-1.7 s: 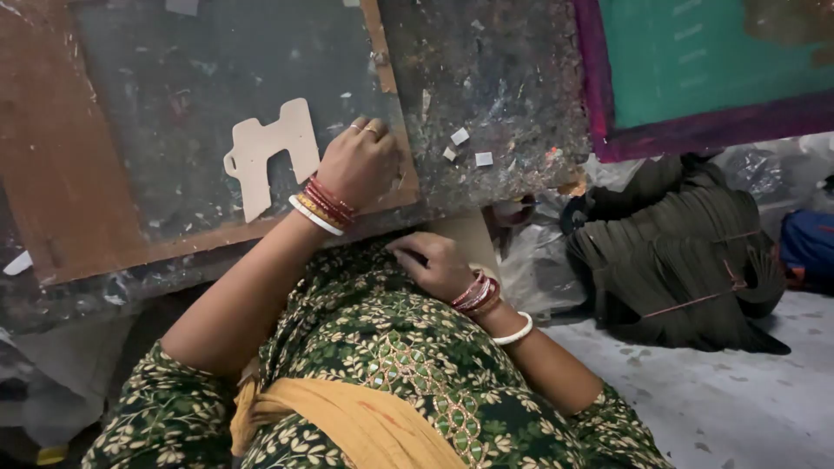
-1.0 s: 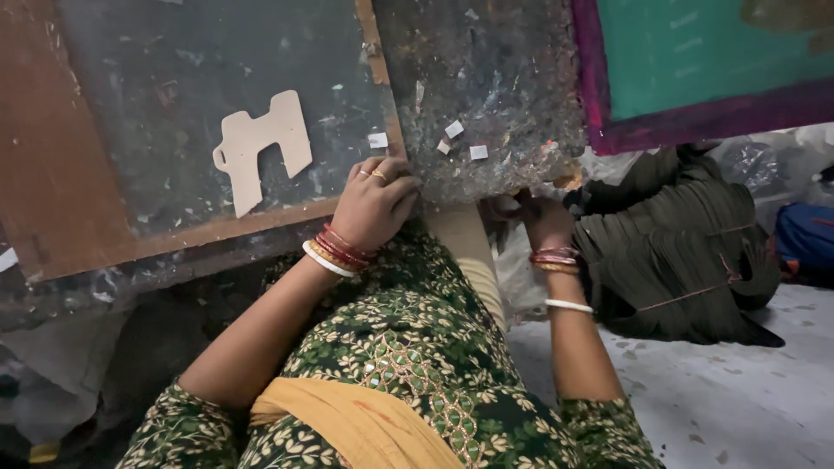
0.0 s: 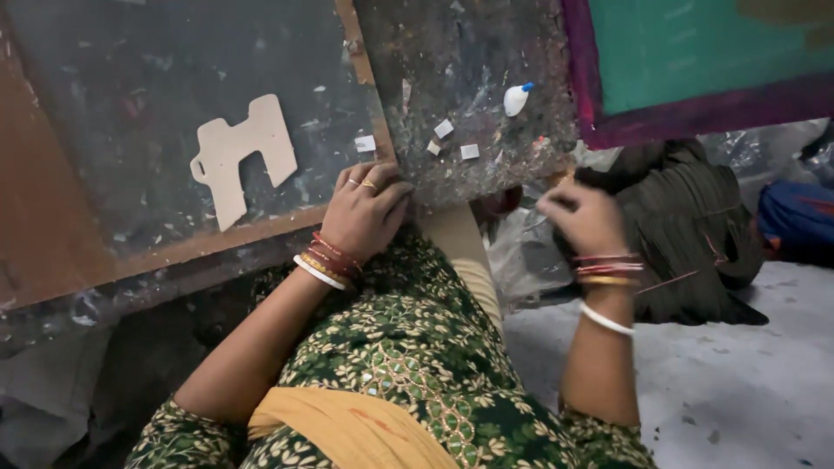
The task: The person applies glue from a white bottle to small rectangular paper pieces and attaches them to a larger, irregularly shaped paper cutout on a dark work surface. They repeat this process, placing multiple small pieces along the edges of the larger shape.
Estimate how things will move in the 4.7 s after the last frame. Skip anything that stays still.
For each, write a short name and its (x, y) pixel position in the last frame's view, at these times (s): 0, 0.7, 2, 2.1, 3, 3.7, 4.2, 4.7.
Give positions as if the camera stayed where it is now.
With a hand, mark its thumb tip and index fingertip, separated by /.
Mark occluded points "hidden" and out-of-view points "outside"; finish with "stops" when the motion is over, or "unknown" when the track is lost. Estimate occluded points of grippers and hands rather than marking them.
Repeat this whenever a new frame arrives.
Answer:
small metal blade: hidden hidden (406, 204) (405, 202) (399, 197) (401, 215) (408, 150) (399, 138)
left hand: (403, 203)/(407, 186) (402, 206)/(406, 187) (390, 199)/(403, 202) (389, 198)/(400, 203) (379, 194)/(393, 199) (389, 226)/(388, 218) (332, 210)/(329, 195) (331, 212)/(330, 194)
right hand: (544, 204)/(547, 198) (490, 194)/(507, 197) (432, 195)/(423, 187) (438, 185)/(431, 179) (535, 200)/(541, 193) (417, 230)/(411, 215) (414, 150)/(410, 142) (406, 136)/(403, 127)

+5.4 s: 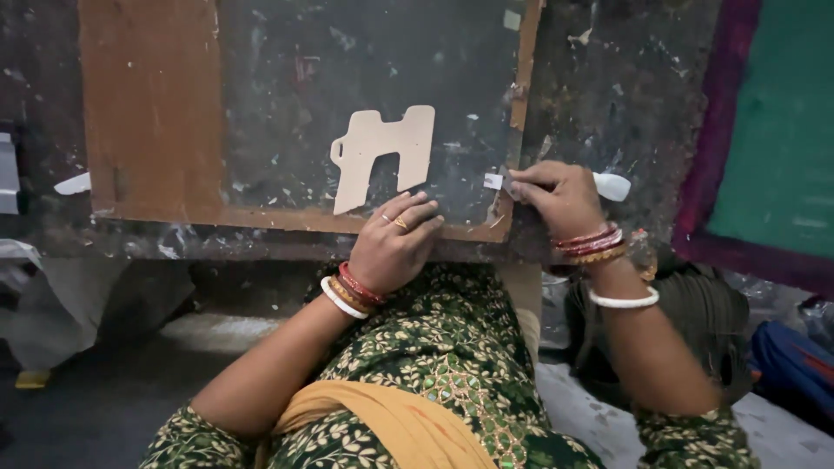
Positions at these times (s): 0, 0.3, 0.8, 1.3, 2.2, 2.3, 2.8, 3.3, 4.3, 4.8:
beige H-shaped cutout: (384, 139) (384, 139) (384, 139) (384, 139) (384, 139) (384, 139) (384, 139) (412, 167) (219, 149) (210, 150)
small metal blade: (508, 182) (505, 181) (508, 186) (504, 184) (497, 180) (504, 186) (537, 230) (556, 237) (492, 155) (476, 178)
small white square piece: (493, 181) (493, 181) (493, 181) (493, 181) (493, 181) (493, 181) (505, 187) (515, 193) hidden hidden
left hand: (431, 236)/(440, 221) (428, 233)/(437, 218) (426, 236)/(437, 219) (427, 232)/(435, 214) (429, 229)/(436, 214) (449, 220)/(445, 204) (483, 197)/(487, 189) (509, 180)/(512, 182) (305, 177)/(290, 150) (306, 177)/(289, 147)
right hand: (520, 189)/(515, 173) (515, 188)/(508, 175) (513, 187)/(506, 176) (513, 183)/(505, 180) (499, 177)/(495, 174) (505, 185)/(507, 179) (544, 232)/(543, 224) (564, 240)/(566, 232) (500, 158)/(501, 145) (479, 178)/(479, 166)

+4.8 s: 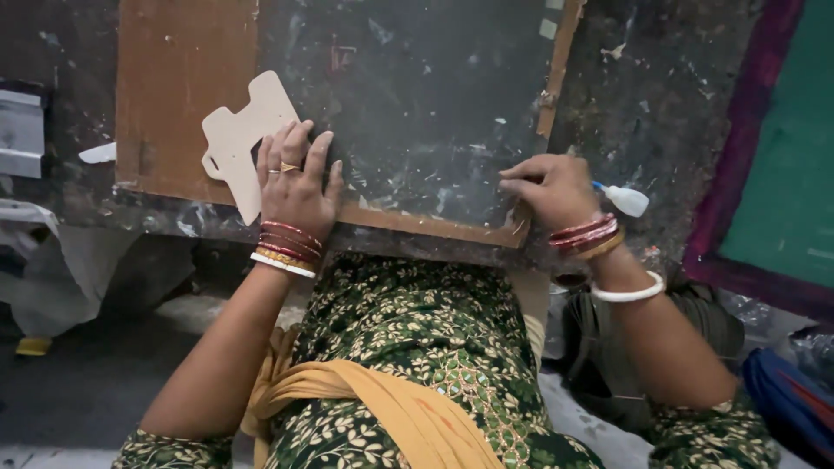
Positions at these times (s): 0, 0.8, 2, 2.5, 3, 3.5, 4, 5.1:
small metal blade: (506, 184) (514, 172) (526, 175) (538, 190) (537, 193) (531, 200) (547, 199) hidden
left hand: (338, 166)/(325, 133) (335, 167)/(321, 135) (336, 167)/(323, 134) (334, 165)/(321, 133) (336, 168)/(323, 133) (333, 171)/(324, 136) (375, 184)/(378, 159) (480, 226)/(490, 204)
right hand: (510, 184)/(510, 172) (505, 181)/(504, 171) (525, 174)/(526, 165) (544, 193)/(542, 189) (546, 192)/(544, 187) (539, 199)/(535, 188) (562, 204)/(559, 189) (581, 286)/(585, 291)

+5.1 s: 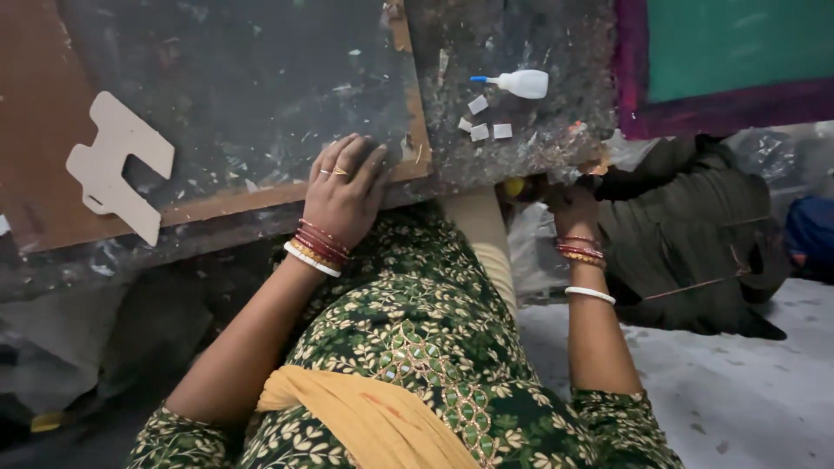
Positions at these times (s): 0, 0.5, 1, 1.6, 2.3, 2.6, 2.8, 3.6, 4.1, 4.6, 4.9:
small metal blade: hidden hidden hidden (423, 110) (420, 132) (418, 129) (424, 127) (427, 134) (421, 131) stops
left hand: (384, 174)/(381, 148) (402, 152)/(399, 137) (354, 173)/(351, 169) (211, 281)/(205, 267) (281, 228)/(272, 222) (304, 205)/(304, 181) stops
right hand: (548, 194)/(556, 196) (541, 202)/(548, 198) (470, 184)/(465, 173) (427, 105)/(422, 91) (426, 125)/(422, 114) (424, 120)/(420, 111) (432, 126)/(426, 112) (433, 131)/(434, 120) (432, 125)/(428, 116) (425, 121)/(420, 109) (419, 125)/(414, 113)

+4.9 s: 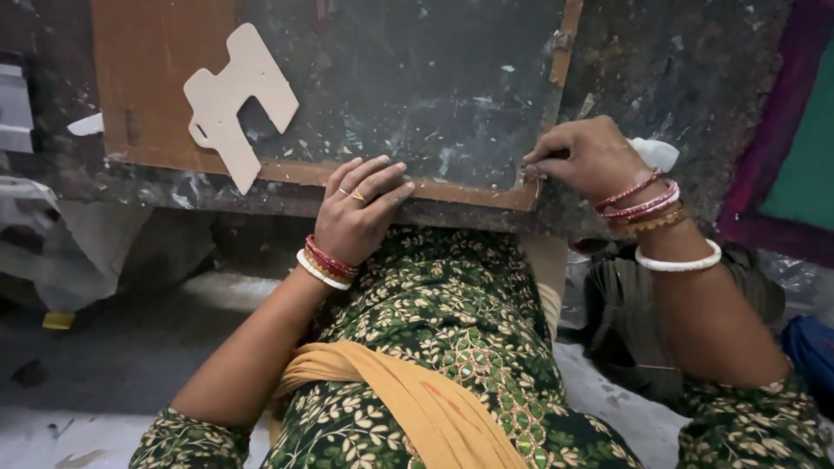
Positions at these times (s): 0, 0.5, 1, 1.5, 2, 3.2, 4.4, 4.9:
small metal blade: (526, 171) (531, 174) (529, 174) (551, 169) (542, 171) (539, 178) (580, 207) (550, 192)
left hand: (395, 202)/(411, 186) (394, 202)/(411, 186) (395, 201)/(412, 185) (396, 204)/(411, 189) (396, 204)/(413, 188) (396, 204)/(412, 189) (508, 198)/(515, 188) (515, 255)/(515, 248)
right hand: (534, 168)/(532, 154) (536, 173)/(537, 160) (535, 174)/(532, 163) (566, 169)/(557, 157) (553, 176)/(553, 161) (548, 180)/(550, 166) (580, 207)/(584, 199) (562, 200)/(567, 182)

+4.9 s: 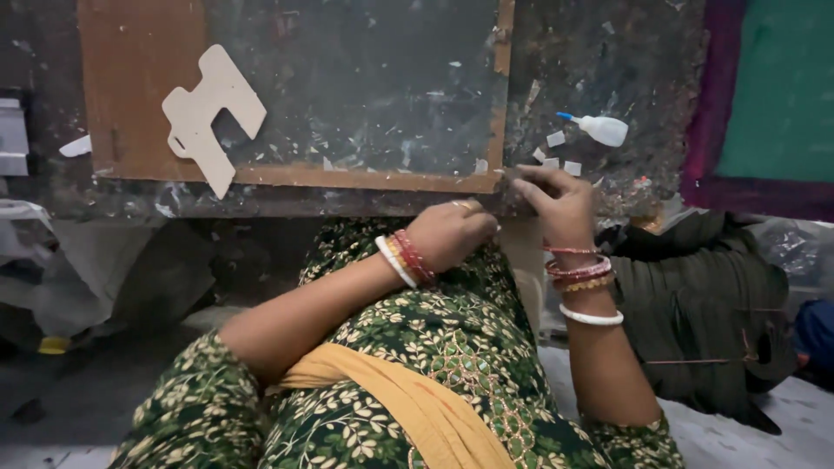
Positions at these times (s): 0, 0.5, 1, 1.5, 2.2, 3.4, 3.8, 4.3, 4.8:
small metal blade: (509, 179) (491, 175) (495, 177) (487, 173) (520, 184) (461, 160) (474, 155) hidden hidden
left hand: (483, 242)/(482, 235) (378, 198)/(385, 186) (382, 204)/(386, 190) (387, 210)/(389, 193) (420, 204)/(420, 190) (346, 187)/(341, 168) (348, 189)/(340, 172) stops
right hand: (521, 185)/(525, 167) (500, 177)/(499, 163) (500, 180)/(500, 166) (493, 175)/(495, 162) (526, 195)/(528, 179) (472, 161)/(475, 149) (473, 155)/(473, 147) (431, 159)/(436, 149) (437, 112)/(449, 117)

